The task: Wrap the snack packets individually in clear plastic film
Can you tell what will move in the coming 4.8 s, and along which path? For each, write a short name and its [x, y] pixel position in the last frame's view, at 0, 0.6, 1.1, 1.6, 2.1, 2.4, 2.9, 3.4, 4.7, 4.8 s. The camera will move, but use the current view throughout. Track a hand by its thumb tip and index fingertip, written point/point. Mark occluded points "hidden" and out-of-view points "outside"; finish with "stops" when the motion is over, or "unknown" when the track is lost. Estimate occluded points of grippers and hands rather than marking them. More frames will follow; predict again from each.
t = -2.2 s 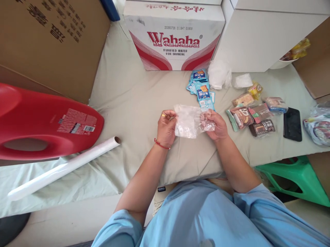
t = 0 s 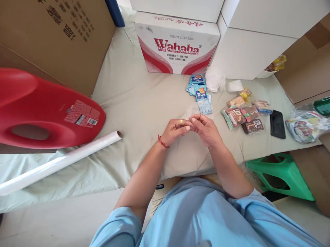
clear plastic film sheet: [192, 115] [190, 109] [189, 111] [190, 113] [190, 112] [191, 113] [194, 116] [198, 122] [186, 134] [184, 134]
left hand: [191, 129]/[192, 130] [186, 118]/[184, 116] [192, 121]/[188, 124] [193, 120]/[188, 124] [198, 128]/[194, 127] [195, 125]/[191, 127] [194, 124]/[189, 126] [186, 125]/[182, 117] [171, 136]/[171, 138] [173, 135]/[172, 140]
right hand: [191, 119]/[190, 119] [193, 122]/[196, 114] [198, 120]/[201, 117] [197, 125]/[198, 129] [197, 123]/[198, 127] [198, 122]/[200, 127] [199, 123]/[201, 122] [215, 126]/[215, 128] [195, 136]/[197, 124] [192, 129]/[193, 123]

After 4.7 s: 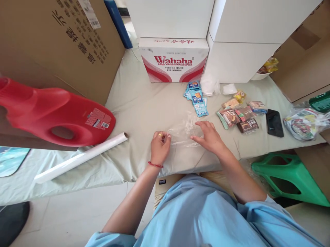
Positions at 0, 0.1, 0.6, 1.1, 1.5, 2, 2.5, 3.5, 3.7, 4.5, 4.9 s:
clear plastic film sheet: [183, 134] [181, 134] [168, 136] [171, 141] [175, 129] [177, 129] [173, 131] stops
stack of blue snack packets: [199, 104] [199, 104] [199, 104] [199, 104] [199, 104] [199, 104] [199, 104] [199, 95] [200, 97] [203, 106] [202, 107]
left hand: [169, 135]/[169, 137] [170, 135]/[170, 139] [152, 144]/[147, 136] [168, 122]/[164, 126] [149, 118]/[152, 120] [166, 128]/[166, 123] [166, 138]/[161, 127] [163, 142]/[158, 130] stops
right hand: [192, 136]/[194, 125] [188, 129]/[189, 124] [184, 122]/[186, 124] [186, 125]/[186, 126] [199, 121]/[200, 123] [202, 119]/[203, 121] [187, 138]/[183, 130] [198, 94]/[204, 92] unknown

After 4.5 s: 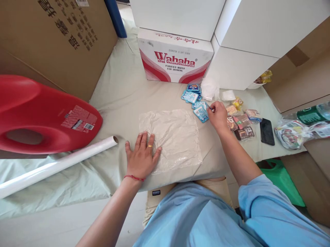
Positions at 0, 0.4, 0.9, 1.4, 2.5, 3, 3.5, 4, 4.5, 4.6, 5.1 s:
clear plastic film sheet: [170, 140] [170, 140] [170, 140] [170, 140] [170, 140] [170, 140] [170, 140] [170, 140] [175, 143] [173, 138] [173, 129]
stack of blue snack packets: [203, 111] [201, 112] [203, 105] [200, 105] [195, 131] [177, 139] [175, 137] stops
left hand: [159, 147]/[154, 134] [159, 147]/[154, 135] [158, 147]/[153, 135] [158, 147]/[154, 135] [164, 149]/[155, 136] [164, 149]/[156, 136] [162, 149]/[156, 136] [148, 149]/[151, 138] [157, 169]/[163, 151] [159, 166]/[162, 151] [136, 138]/[134, 132]
right hand: [207, 110]/[208, 110] [203, 111]/[205, 110] [203, 107]/[205, 106] [201, 108]/[201, 100] [192, 134]/[194, 131] [179, 139]/[177, 138] [176, 137]/[170, 131] [189, 164]/[185, 153] [188, 145]/[186, 147] [186, 137]/[185, 139] [185, 124]/[185, 124]

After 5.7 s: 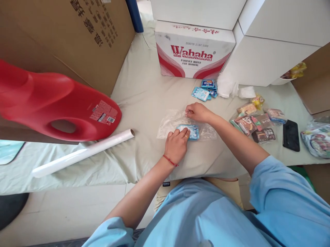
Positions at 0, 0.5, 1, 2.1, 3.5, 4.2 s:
clear plastic film sheet: [187, 126] [186, 132] [188, 132] [190, 133] [228, 110] [230, 110]
stack of blue snack packets: [189, 132] [185, 133] [185, 132] [187, 132] [228, 110] [230, 110]
left hand: [185, 137]/[191, 132] [174, 144]/[184, 140] [169, 131]/[166, 129] [188, 141]/[191, 132] [172, 163]/[176, 159] [171, 161]/[175, 159]
right hand: [187, 116]/[186, 115] [188, 138]/[180, 136] [185, 140]/[179, 139] [198, 124]/[199, 125] [234, 103]/[230, 103] [253, 91]/[250, 92]

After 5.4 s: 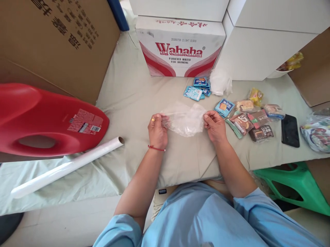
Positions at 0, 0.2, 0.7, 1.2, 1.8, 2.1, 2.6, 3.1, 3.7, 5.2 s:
clear plastic film sheet: [185, 119] [185, 125] [181, 141] [180, 146] [187, 137] [187, 132] [182, 133] [189, 137] [190, 139] [192, 133]
left hand: [160, 113]/[164, 117] [154, 110]/[158, 116] [152, 114]/[164, 115] [151, 112]/[161, 103] [156, 110]/[162, 101] [154, 108]/[158, 100] [139, 119]/[130, 116] [173, 136]/[169, 123] [176, 138]/[168, 122] [173, 124]/[171, 113]
right hand: [203, 115]/[206, 116] [203, 116]/[205, 117] [220, 114]/[209, 116] [211, 121]/[207, 115] [206, 121]/[207, 112] [205, 120]/[214, 105] [206, 129]/[211, 119] [218, 134]/[222, 124] [219, 132]/[220, 133] [172, 178]/[166, 164]

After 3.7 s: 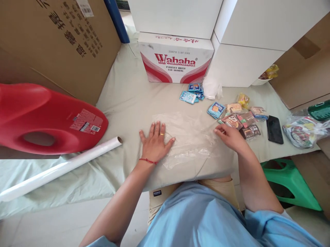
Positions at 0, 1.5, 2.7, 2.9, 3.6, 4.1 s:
stack of light blue snack packets: [188, 97] [188, 97] [191, 84] [195, 83] [178, 88] [179, 98]
left hand: [173, 137]/[165, 123] [170, 124]/[167, 114] [173, 129]/[169, 118] stops
right hand: [212, 131]/[213, 132] [169, 175]/[163, 163] [188, 79]/[196, 79] [188, 83]/[194, 81] [174, 87]/[177, 86] [180, 97]/[181, 95]

